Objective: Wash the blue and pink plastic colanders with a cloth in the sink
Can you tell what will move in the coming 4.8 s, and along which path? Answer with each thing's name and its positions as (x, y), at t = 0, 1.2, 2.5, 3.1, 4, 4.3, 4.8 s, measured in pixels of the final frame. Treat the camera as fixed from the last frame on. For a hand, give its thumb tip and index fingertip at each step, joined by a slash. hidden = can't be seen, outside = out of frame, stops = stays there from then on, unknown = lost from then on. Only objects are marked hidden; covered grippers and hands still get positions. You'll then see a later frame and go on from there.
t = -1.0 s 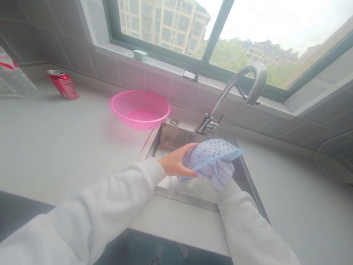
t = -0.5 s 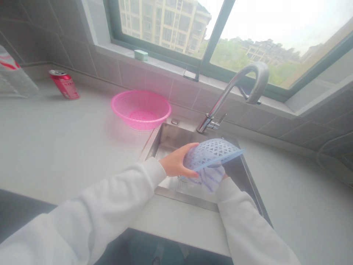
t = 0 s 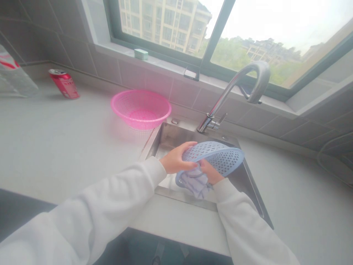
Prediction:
blue plastic colander: (210, 157) (207, 157) (206, 156) (205, 153) (203, 153) (203, 157) (203, 161)
striped lavender cloth: hidden (213, 149) (210, 154) (193, 177) (192, 177) (194, 179) (194, 154)
left hand: (196, 167)/(197, 143) (196, 161)/(193, 138) (197, 173)/(200, 145) (197, 161)/(194, 139) (196, 159)/(192, 139) (197, 165)/(194, 142) unknown

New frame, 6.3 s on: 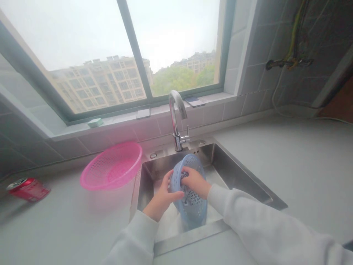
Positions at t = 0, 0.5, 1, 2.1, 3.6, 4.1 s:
blue plastic colander: (189, 191) (181, 181) (185, 183) stops
striped lavender cloth: (184, 179) (181, 179) (183, 194) (180, 182) (189, 165) (189, 206)
left hand: (185, 192)/(173, 171) (185, 192)/(167, 167) (172, 180)/(162, 170) (177, 181)/(168, 171) (184, 189)/(172, 169) (174, 176)/(164, 167)
right hand: (179, 182)/(176, 175) (175, 185)/(169, 176) (183, 199)/(177, 194) (181, 189)/(176, 186) (186, 165)/(189, 160) (190, 200)/(184, 199)

